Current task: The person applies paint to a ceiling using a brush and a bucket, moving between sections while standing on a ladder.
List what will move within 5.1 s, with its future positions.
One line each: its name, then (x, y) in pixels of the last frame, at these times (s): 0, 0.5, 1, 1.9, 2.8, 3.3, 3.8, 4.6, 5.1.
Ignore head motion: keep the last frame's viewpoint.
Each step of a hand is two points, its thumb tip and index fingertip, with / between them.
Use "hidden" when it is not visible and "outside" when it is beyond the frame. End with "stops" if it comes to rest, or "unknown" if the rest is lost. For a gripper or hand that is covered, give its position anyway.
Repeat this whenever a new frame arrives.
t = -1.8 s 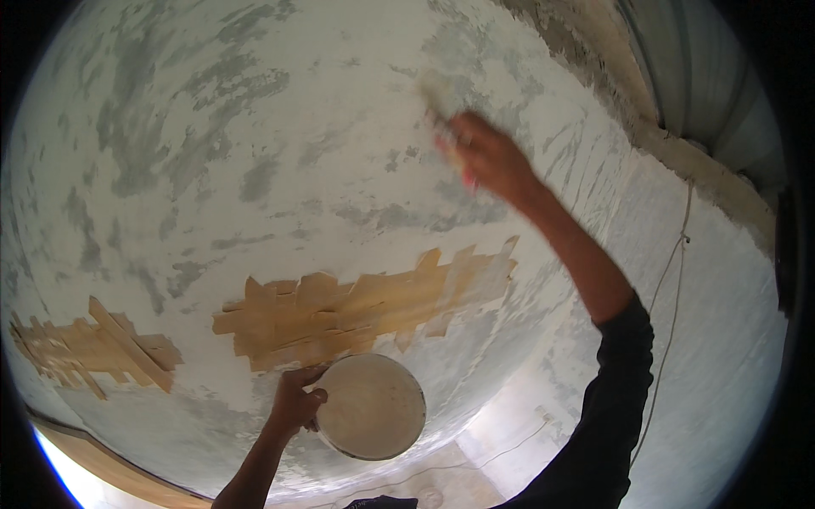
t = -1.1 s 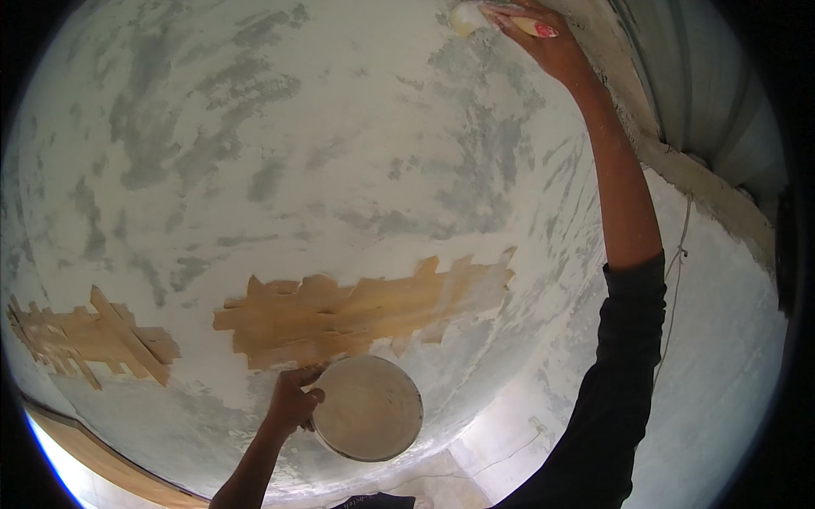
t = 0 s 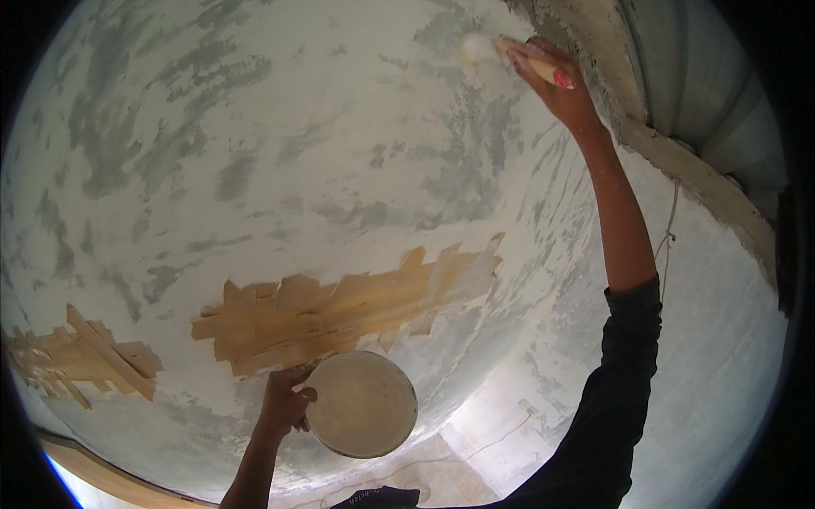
white paint bucket: (360, 403) (357, 408) (349, 413) (339, 418) (327, 427) (320, 433) (314, 435) (309, 436) (318, 437)
paintbrush with red-tipped handle: (514, 59) (440, 257) (478, 295) (392, 321) (437, 295) (413, 322) (416, 309) (463, 314) (428, 315)
left hand: (311, 396)/(317, 368) (308, 401)/(315, 371) (302, 408)/(310, 376) (293, 418)/(301, 387) (283, 436)/(285, 400) (276, 439)/(278, 404) (271, 442)/(272, 407) (266, 447)/(268, 414) (273, 446)/(273, 412)
right hand: (508, 68)/(499, 49) (441, 270)/(433, 262) (470, 291)/(466, 279) (386, 318)/(386, 297) (427, 289)/(433, 277) (415, 321)/(414, 308) (411, 310)/(412, 297) (462, 310)/(456, 303) (418, 316)/(421, 308)

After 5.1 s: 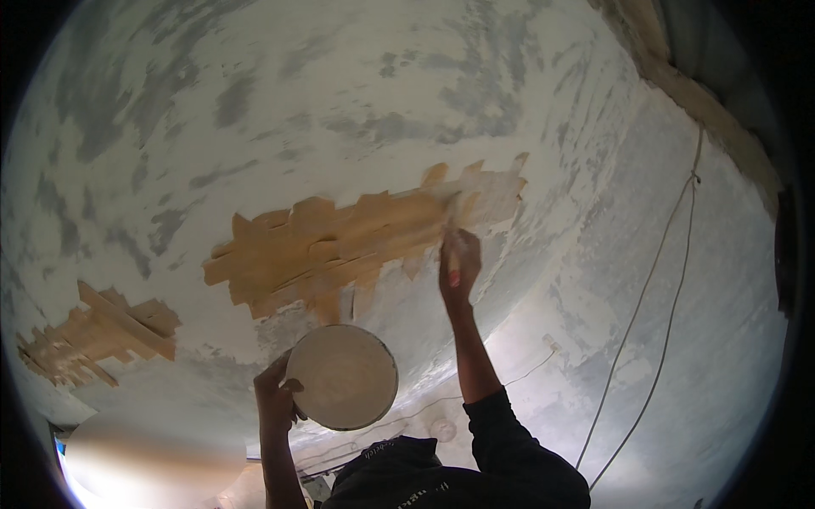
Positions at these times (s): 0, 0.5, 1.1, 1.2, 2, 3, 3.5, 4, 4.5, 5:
white paint bucket: (343, 377) (335, 380) (338, 390) (337, 392) (356, 394) stops
paintbrush with red-tipped handle: (452, 239) (401, 334) (339, 403) (332, 408) (399, 343) (433, 274) (451, 259) (424, 286) (489, 251) (409, 292)
left hand: (297, 390)/(296, 354) (288, 395)/(289, 360) (297, 404)/(292, 374) (299, 405)/(293, 376) (307, 398)/(305, 367) (314, 401)/(314, 366) (314, 402)/(315, 368) (310, 404)/(311, 369) stops
right hand: (442, 241)/(445, 232) (387, 340)/(381, 340) (336, 404)/(338, 404) (328, 410)/(329, 410) (407, 342)/(395, 340) (433, 278)/(431, 267) (446, 258)/(448, 246) (419, 295)/(419, 285) (481, 253)/(484, 243) (401, 299)/(400, 285)

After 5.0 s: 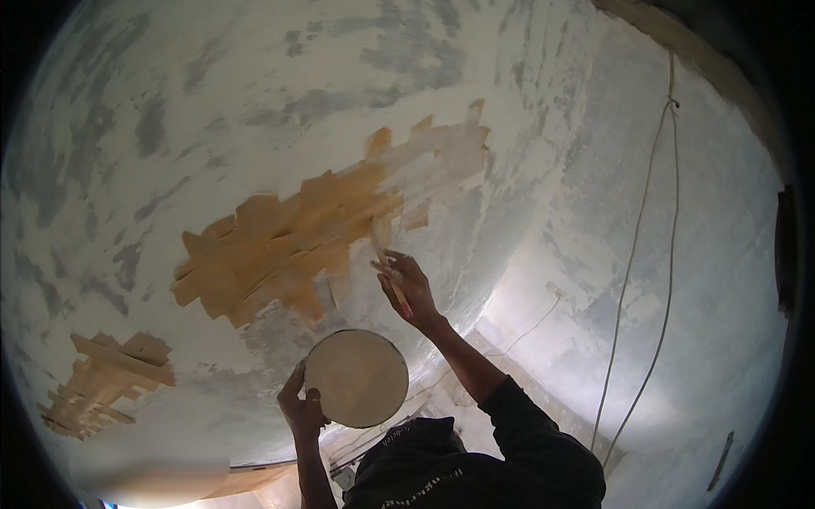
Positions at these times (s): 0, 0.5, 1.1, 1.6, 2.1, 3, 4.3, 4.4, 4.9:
white paint bucket: (357, 378) (357, 381) (346, 388) (341, 393) (339, 396) (327, 405) (328, 399) (327, 400) (317, 404)
paintbrush with red-tipped handle: (388, 267) (434, 225) (407, 262) (363, 261) (419, 248) (360, 297) (345, 240) (331, 249) (310, 292)
left hand: (313, 395)/(304, 360) (311, 401)/(304, 366) (303, 410)/(294, 374) (300, 416)/(289, 382) (299, 419)/(287, 385) (291, 430)/(276, 397) (289, 425)/(275, 391) (289, 426)/(275, 392) (282, 430)/(267, 402)
right hand: (383, 276)/(377, 262) (428, 227)/(426, 216) (399, 261)/(396, 250) (358, 267)/(353, 252) (404, 255)/(405, 239) (354, 300)/(350, 286) (333, 245)/(333, 223) (319, 258)/(317, 234) (309, 307)/(301, 288)

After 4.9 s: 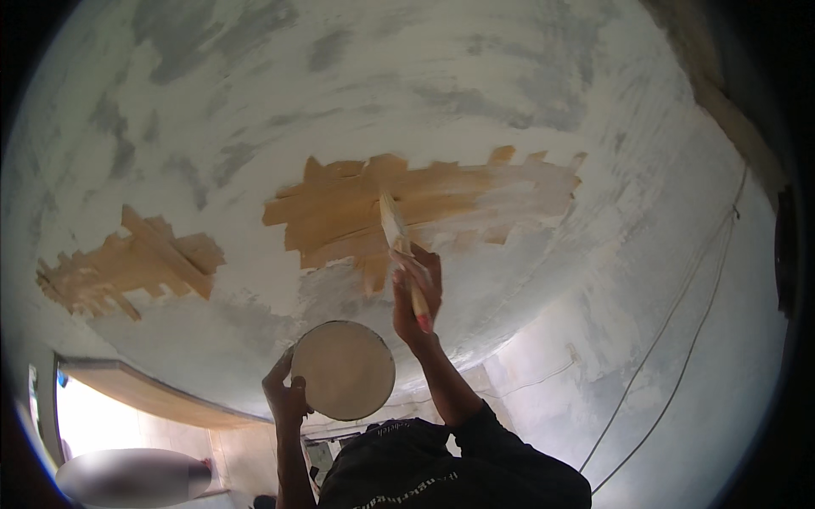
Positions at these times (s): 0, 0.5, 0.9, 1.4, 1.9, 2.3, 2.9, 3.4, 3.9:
white paint bucket: (343, 369) (326, 376) (318, 382) (330, 381) (348, 386) (350, 380) (325, 369) (333, 367) (326, 374)
paintbrush with red-tipped handle: (404, 258) (326, 377) (321, 394) (321, 384) (331, 372) (342, 362) (355, 317) (344, 212) (342, 278)
left hand: (297, 381)/(294, 349) (282, 385)/(276, 355) (280, 391)/(276, 364) (288, 389)/(286, 367) (305, 388)/(302, 362) (313, 388)/(309, 365) (282, 387)/(275, 358) (290, 386)/(282, 355) (287, 391)/(278, 362)
right hand: (398, 272)/(395, 253) (324, 379)/(320, 372) (315, 396)/(314, 396) (316, 389)/(307, 385) (321, 376)/(314, 368) (330, 360)/(323, 356) (355, 323)/(343, 316) (355, 226)/(336, 217) (357, 314)/(346, 295)

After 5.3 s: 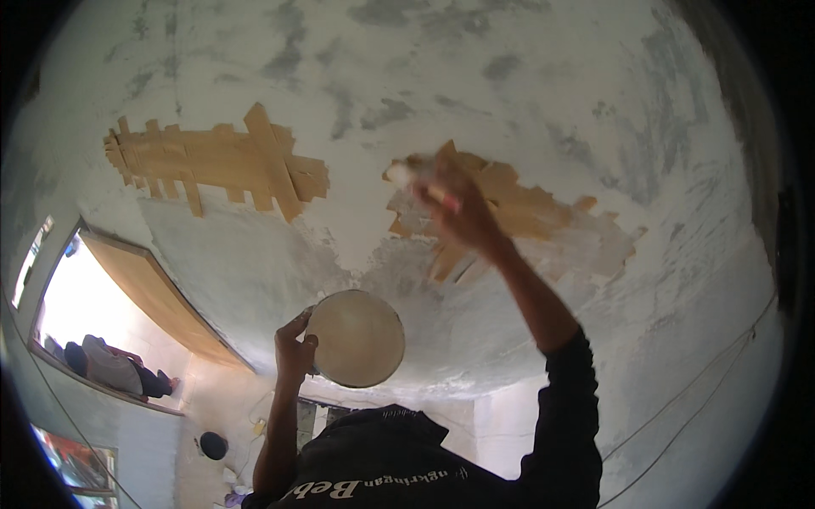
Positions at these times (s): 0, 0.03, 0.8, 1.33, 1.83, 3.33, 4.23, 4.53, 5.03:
white paint bucket: (355, 337) (355, 338) (353, 344) (350, 349) (344, 347) (388, 362) (393, 365) (409, 372) (413, 365)
paintbrush with red-tipped handle: (424, 186) (431, 174) (408, 271) (473, 193) (442, 263) (376, 361) (382, 363) (380, 362) (419, 345)
left hand: (309, 340)/(311, 312) (310, 340)/(313, 312) (307, 350)/(311, 317) (305, 351)/(312, 319) (299, 350)/(305, 319) (349, 353)/(355, 329) (358, 354)/(364, 334) (375, 358)/(380, 341) (375, 352)/(383, 328)
right hand: (412, 195)/(419, 187) (419, 179)/(426, 174) (402, 296)/(407, 285) (464, 205)/(468, 198) (436, 280)/(447, 265) (378, 366)/(377, 364) (377, 364)/(374, 363) (382, 364)/(377, 362) (411, 338)/(405, 334)

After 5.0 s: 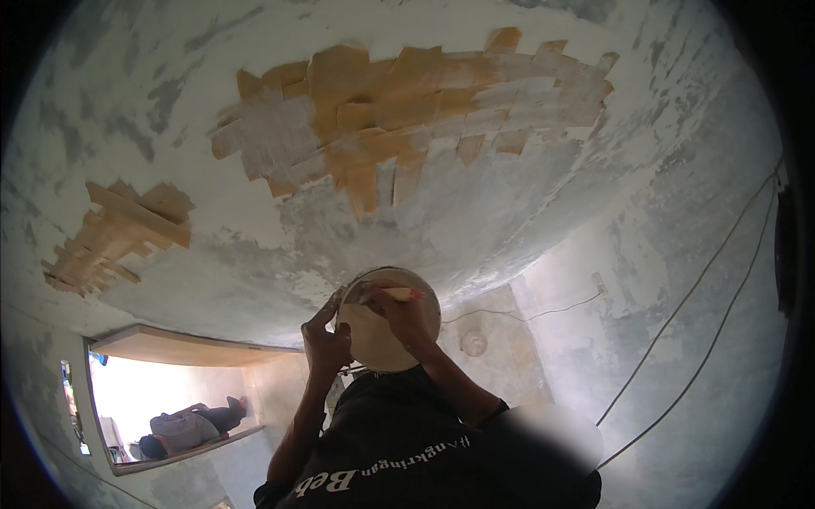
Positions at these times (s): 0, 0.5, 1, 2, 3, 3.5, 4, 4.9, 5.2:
white paint bucket: (387, 319) (389, 318) (398, 302) (404, 282) (406, 281) (415, 285) (406, 286) (412, 282) (423, 271)
paintbrush with red-tipped handle: (386, 294) (393, 299) (432, 284) (488, 116) (529, 114) (510, 113) (505, 145) (523, 142) (534, 102)
left hand: (339, 324)/(338, 292) (343, 326)/(340, 294) (345, 312)/(343, 276) (351, 289)/(352, 252) (354, 290)/(357, 251) (363, 288)/(366, 251) (356, 290)/(356, 254) (361, 287)/(366, 248) (367, 272)/(375, 233)
right hand: (372, 291)/(366, 287) (373, 293)/(365, 287) (423, 298)/(412, 280) (487, 128)/(478, 109) (525, 125)/(520, 112) (512, 122)/(504, 106) (503, 160)/(497, 146) (528, 155)/(521, 142) (534, 106)/(528, 92)

